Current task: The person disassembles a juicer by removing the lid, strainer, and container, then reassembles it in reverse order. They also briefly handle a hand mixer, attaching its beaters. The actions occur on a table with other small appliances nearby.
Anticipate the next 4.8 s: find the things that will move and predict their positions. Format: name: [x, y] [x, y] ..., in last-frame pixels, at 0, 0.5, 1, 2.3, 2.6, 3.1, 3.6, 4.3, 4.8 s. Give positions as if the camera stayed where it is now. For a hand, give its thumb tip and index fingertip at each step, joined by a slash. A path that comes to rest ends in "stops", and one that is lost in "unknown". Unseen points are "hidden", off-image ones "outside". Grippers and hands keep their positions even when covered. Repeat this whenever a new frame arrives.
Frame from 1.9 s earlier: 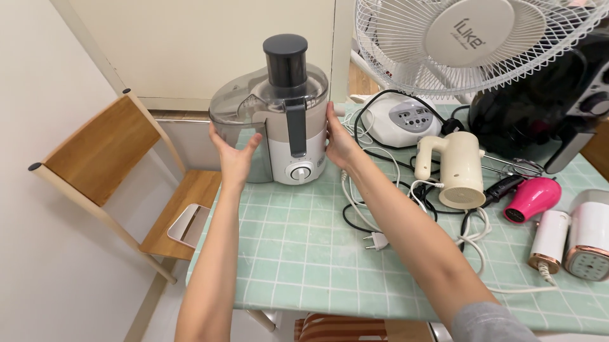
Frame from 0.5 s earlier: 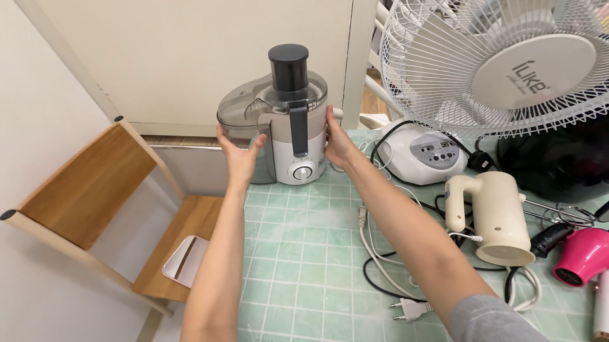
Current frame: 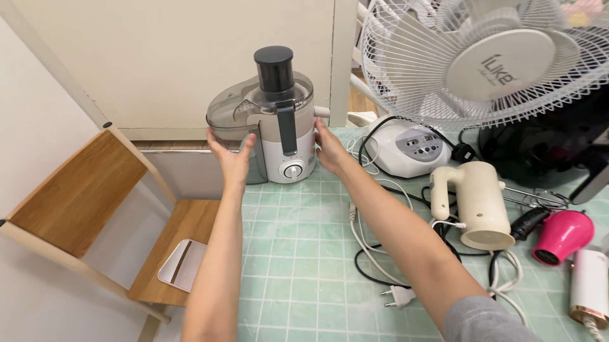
cream hand mixer: [477, 204] [477, 204] [477, 204] [466, 200] [464, 200] [457, 194] [429, 192] [380, 196] [374, 196]
metal beater: [535, 205] [535, 205] [535, 205] [535, 205] [531, 205] [534, 195] [510, 182] [462, 179] [453, 184]
metal beater: [538, 196] [538, 196] [538, 196] [538, 196] [532, 197] [534, 187] [509, 174] [462, 171] [453, 177]
left hand: [254, 136]/[208, 129] [256, 136]/[236, 122] [376, 163]/[361, 145] [454, 202]/[435, 185] [454, 201]/[438, 183] [447, 208]/[428, 177] [415, 199]/[398, 187] [347, 188]/[359, 192] [339, 189]/[353, 189]
right hand: [320, 120]/[311, 121] [343, 127]/[339, 133] [445, 153]/[429, 147] [502, 211]/[521, 200] [498, 212]/[516, 197] [492, 219]/[519, 200] [455, 230]/[490, 213] [432, 220]/[441, 193] [443, 197]/[428, 190]

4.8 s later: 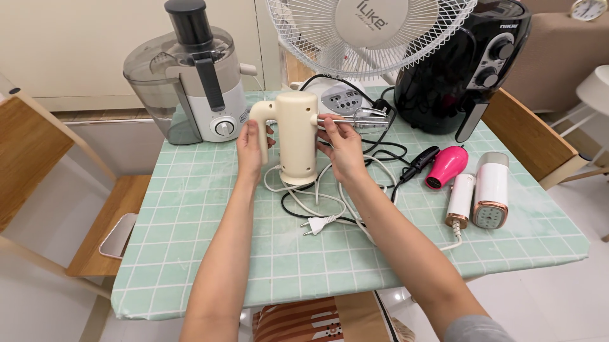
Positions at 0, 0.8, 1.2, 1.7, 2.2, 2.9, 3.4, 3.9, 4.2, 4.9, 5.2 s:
cream hand mixer: [293, 137] [293, 146] [298, 147] [302, 148] [304, 149] [305, 150] [303, 149] [293, 148] [293, 148] [288, 145] [286, 146]
metal beater: [353, 121] [350, 128] [354, 126] [357, 129] [355, 122] [361, 128] [362, 133] [361, 129] [362, 128] [346, 139] [310, 151]
left hand: [251, 121]/[267, 125] [237, 117]/[265, 129] [240, 122]/[273, 143] [247, 124]/[274, 149] [254, 131]/[283, 149] [261, 131]/[281, 152] [262, 129]/[277, 143] [247, 125]/[268, 137] [247, 126]/[268, 137] [241, 126]/[264, 136] [241, 127]/[264, 136]
right hand: [329, 119]/[321, 117] [328, 128]/[321, 127] [334, 128]/[326, 129] [332, 129]/[326, 128] [331, 130]/[326, 131] [340, 130]/[333, 130] [340, 131]/[333, 133] [340, 128]/[334, 131] [338, 130]/[334, 132] [324, 157]/[320, 161] [309, 178]/[312, 184]

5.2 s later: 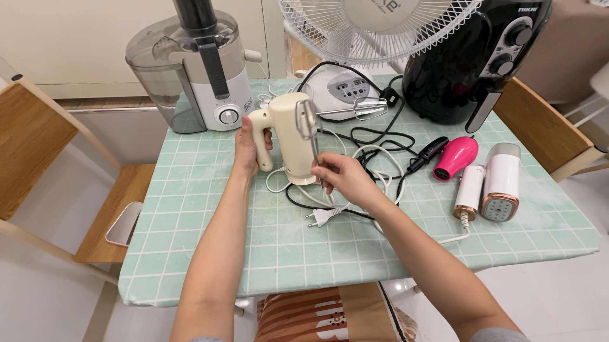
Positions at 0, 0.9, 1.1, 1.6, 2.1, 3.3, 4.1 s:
metal beater: [313, 143] [286, 196] stops
metal beater: [352, 109] [352, 113] [352, 112] [351, 114] [351, 113] [357, 121] [361, 121]
right hand: [312, 170]/[315, 177] [310, 204]/[311, 199] [308, 205]/[309, 200] [309, 190]/[312, 189] [329, 116]/[329, 115] [328, 121]/[323, 122] [342, 119]/[334, 122]

